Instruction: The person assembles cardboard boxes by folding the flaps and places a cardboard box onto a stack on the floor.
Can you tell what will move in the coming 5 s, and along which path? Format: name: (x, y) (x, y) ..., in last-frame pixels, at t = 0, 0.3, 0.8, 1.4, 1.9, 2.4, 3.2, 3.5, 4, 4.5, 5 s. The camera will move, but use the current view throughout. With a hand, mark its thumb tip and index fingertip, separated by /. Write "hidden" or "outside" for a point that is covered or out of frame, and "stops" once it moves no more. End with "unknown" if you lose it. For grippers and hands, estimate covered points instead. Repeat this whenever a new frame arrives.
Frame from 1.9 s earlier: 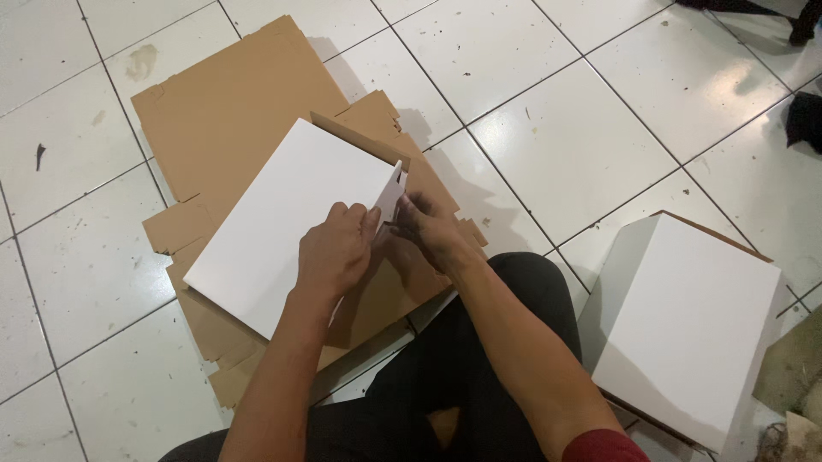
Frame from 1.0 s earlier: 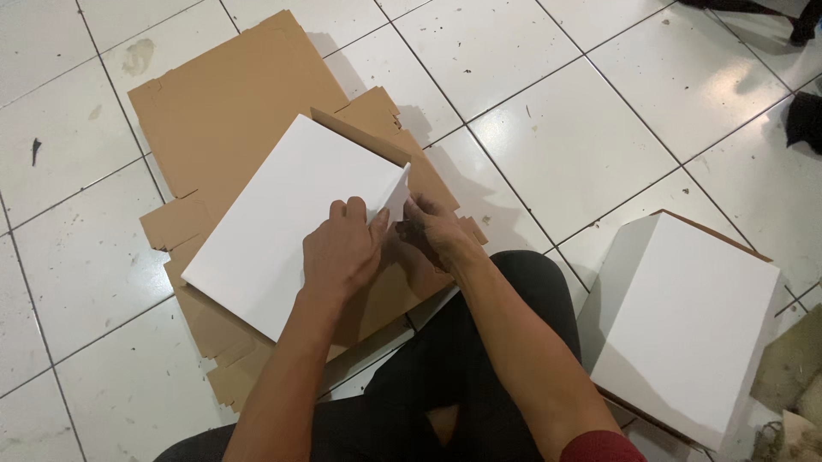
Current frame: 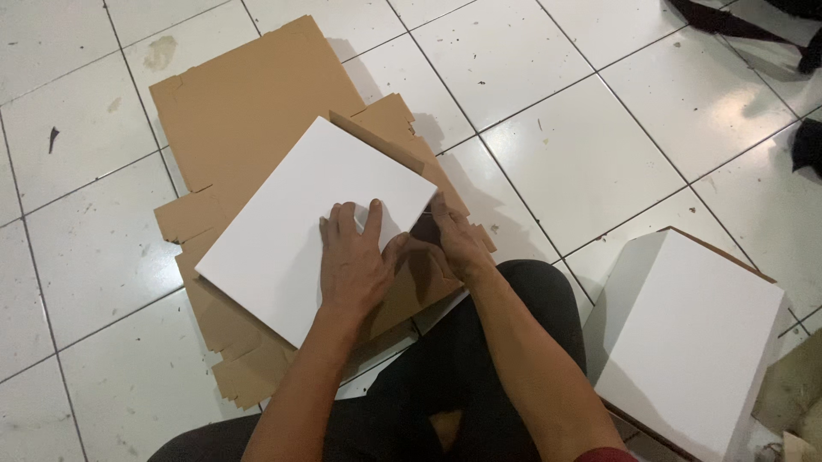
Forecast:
white cardboard box: (315, 230) (308, 230) (301, 235) (280, 283) (277, 266) (275, 261) (290, 255) (295, 250) (311, 246) (323, 248) (399, 264)
left hand: (405, 232)/(374, 202) (403, 241)/(378, 206) (402, 250)/(384, 214) (249, 301)/(183, 281) (261, 274)/(215, 274) (271, 296)/(235, 279) (285, 324)/(267, 282) (283, 325)/(268, 284) (281, 330)/(266, 290) (291, 336)/(270, 297) (339, 346)/(336, 373)
right hand: (429, 198)/(438, 213) (421, 187)/(420, 198) (399, 188)/(405, 183) (404, 246)/(383, 220) (363, 225)/(398, 195) (403, 216)/(422, 204) (402, 270)/(414, 197) (428, 255)/(416, 195) (434, 248)/(437, 209) (429, 223)/(446, 246) (532, 252)/(543, 227)

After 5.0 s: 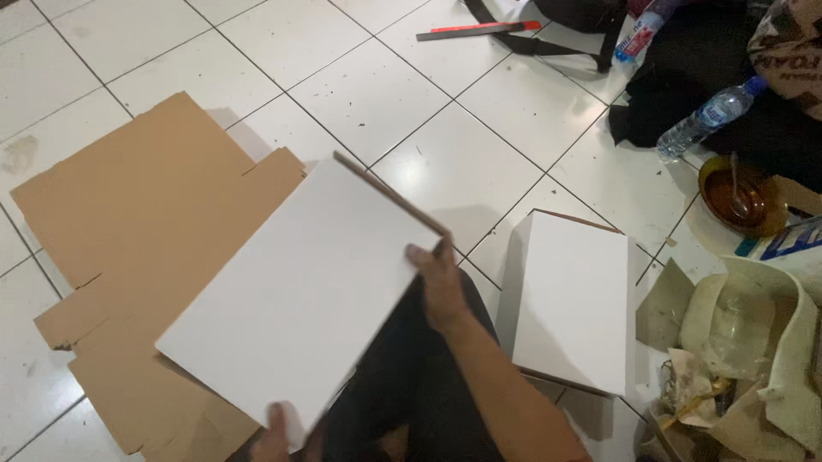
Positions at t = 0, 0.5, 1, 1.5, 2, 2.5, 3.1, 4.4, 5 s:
white cardboard box: (306, 298) (556, 303) (613, 299) (584, 287) (457, 271) stops
flat brown die-cut cardboard sheet: (180, 250) (180, 250) (180, 250) (180, 250) (195, 271) (180, 265) (180, 258) (167, 269) (169, 267)
left hand: (277, 404)/(282, 434) (497, 451)/(504, 416) (482, 442)/(478, 414) (451, 423)/(460, 410) (273, 428)/(213, 375) (252, 431)/(242, 381) (193, 352)/(153, 346) (219, 416)/(208, 409) (147, 387)/(151, 404)
right hand: (409, 251)/(416, 228) (632, 232)/(627, 224) (665, 233)/(653, 225) (609, 209)/(616, 190) (398, 202)/(399, 185) (324, 355)/(294, 313) (253, 294)/(266, 256) (311, 310)/(291, 292) (271, 303)/(278, 262)

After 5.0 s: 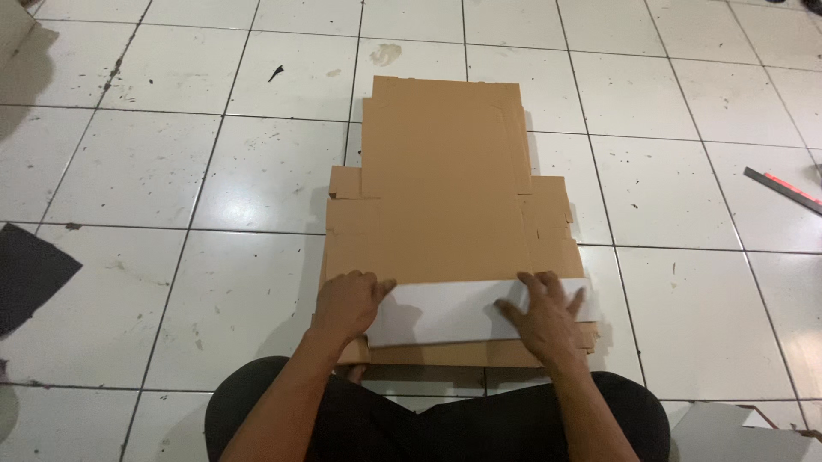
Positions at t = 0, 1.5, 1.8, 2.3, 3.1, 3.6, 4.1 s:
flat brown die-cut cardboard sheet: (446, 212) (465, 206) (459, 205) (462, 205) (462, 205) (462, 210) (462, 213)
left hand: (387, 282)/(373, 292) (365, 265)/(329, 251) (376, 266)/(346, 253) (440, 296)/(426, 264) (443, 308)/(430, 265) (397, 287)/(390, 259) (410, 375)/(428, 315)
right hand: (499, 301)/(521, 274) (532, 305)/(571, 287) (533, 305)/(572, 285) (560, 295)/(605, 285) (480, 297)/(501, 268) (579, 290)/(571, 284) (568, 317)/(548, 305)

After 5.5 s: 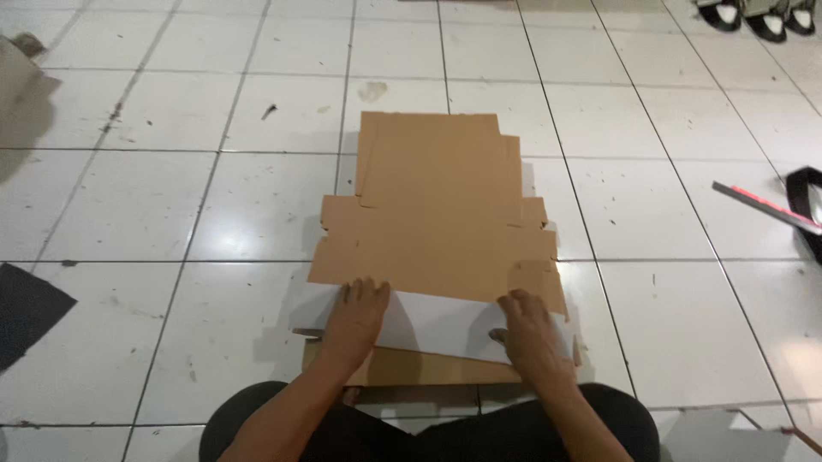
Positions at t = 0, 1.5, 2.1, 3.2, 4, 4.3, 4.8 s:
flat brown die-cut cardboard sheet: (439, 244) (439, 204) (438, 206) (433, 247) (444, 308) (432, 241) (425, 244)
left hand: (373, 329)/(382, 286) (424, 219)/(409, 220) (419, 234)/(416, 215) (380, 179)/(333, 174) (347, 297)/(367, 277) (345, 188)/(325, 180) (341, 369)/(343, 334)
right hand: (494, 337)/(502, 303) (504, 244)/(504, 229) (492, 238)/(503, 224) (429, 346)/(452, 292) (452, 304)/(465, 293) (427, 282)/(441, 281) (508, 347)/(512, 349)

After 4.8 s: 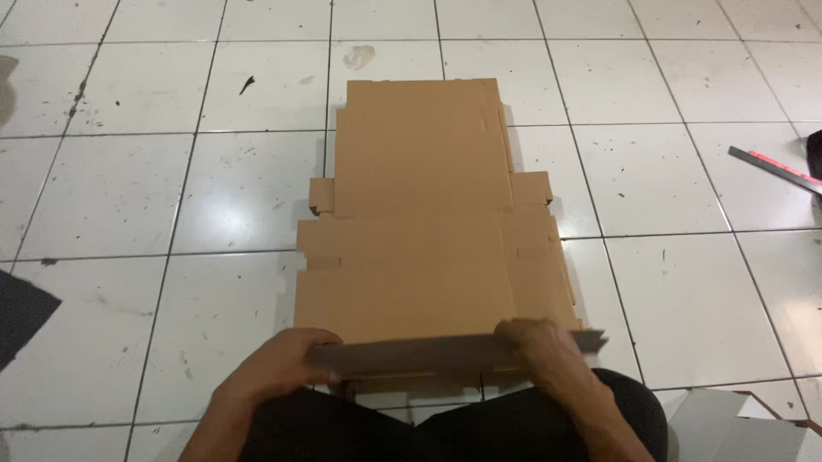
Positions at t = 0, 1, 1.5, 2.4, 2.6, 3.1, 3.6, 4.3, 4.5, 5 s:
flat brown die-cut cardboard sheet: (421, 237) (421, 195) (427, 194) (417, 207) stops
left hand: (336, 377)/(337, 337) (325, 266)/(309, 262) (396, 275)/(389, 261) (368, 295)/(369, 289) (359, 323)/(353, 317) (338, 333)/(325, 324) (363, 300)/(348, 293) (330, 334)/(314, 285) (353, 359)/(357, 323) (386, 386)/(378, 306)
right hand: (513, 347)/(517, 348) (444, 350)/(444, 315) (449, 347)/(434, 309) (389, 309)/(401, 311) (388, 306)/(403, 306) (392, 307)/(401, 300) (338, 399)/(360, 325) (406, 389)/(394, 344) (456, 378)/(451, 326) (466, 371)/(469, 311)

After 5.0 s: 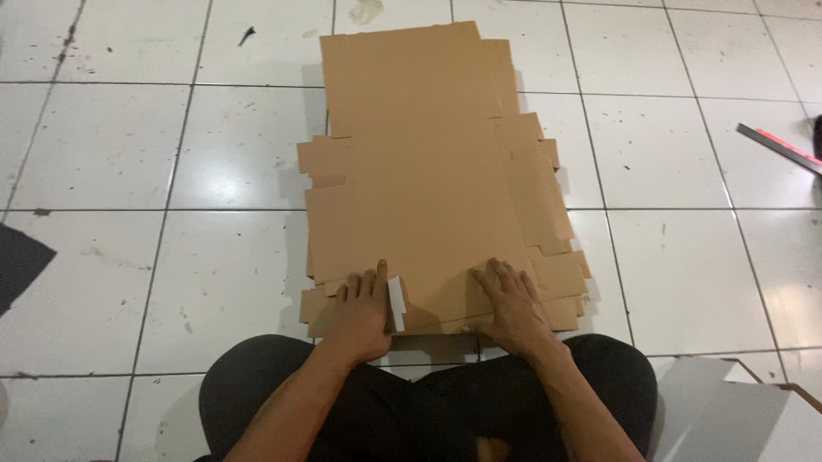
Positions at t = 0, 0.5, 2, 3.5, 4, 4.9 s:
flat brown die-cut cardboard sheet: (421, 167) (417, 181) (441, 188) (451, 164) stops
left hand: (388, 342)/(382, 265) (393, 291)/(377, 286) (384, 271)/(365, 256) (400, 273)/(391, 242) (409, 258)/(395, 257) (500, 273)/(492, 264)
right hand: (467, 331)/(472, 274) (505, 307)/(485, 287) (575, 246)/(551, 236) (535, 278)/(531, 264) (534, 296)/(534, 268) (534, 282)/(528, 272)

